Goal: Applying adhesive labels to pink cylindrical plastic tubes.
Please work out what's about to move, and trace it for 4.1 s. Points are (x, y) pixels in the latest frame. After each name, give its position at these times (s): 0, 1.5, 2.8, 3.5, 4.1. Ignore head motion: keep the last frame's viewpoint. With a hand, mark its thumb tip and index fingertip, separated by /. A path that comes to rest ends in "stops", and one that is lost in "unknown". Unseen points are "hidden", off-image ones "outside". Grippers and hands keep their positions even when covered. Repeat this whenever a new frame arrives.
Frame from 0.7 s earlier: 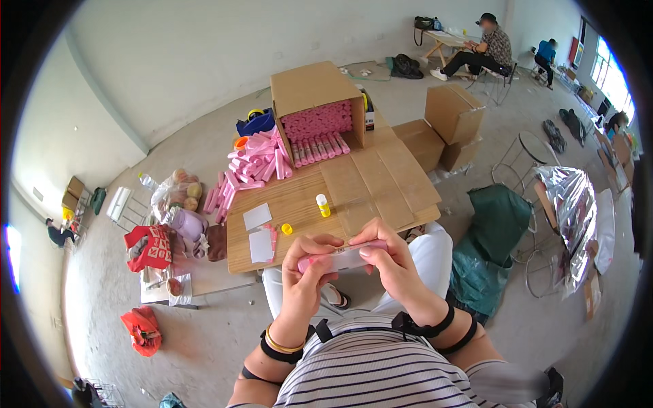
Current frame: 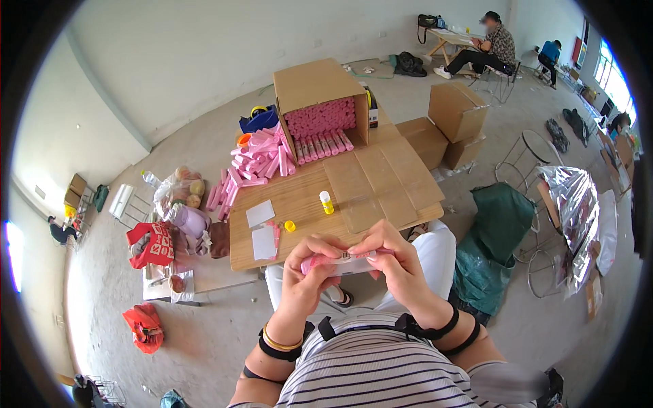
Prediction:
pink tube with label: (343, 263) (345, 270) (298, 228) (303, 227) (314, 246)
yellow and white glue stick: (326, 203) (326, 203) (326, 203) (311, 224) (334, 213)
left hand: (332, 264)/(333, 256) (344, 281)/(336, 272) (285, 225)/(310, 219) (285, 227)/(306, 222) (293, 236)/(322, 231)
right hand: (371, 254)/(357, 254) (374, 265)/(361, 265) (337, 213)/(342, 206) (302, 241)/(298, 220) (322, 219)/(321, 199)

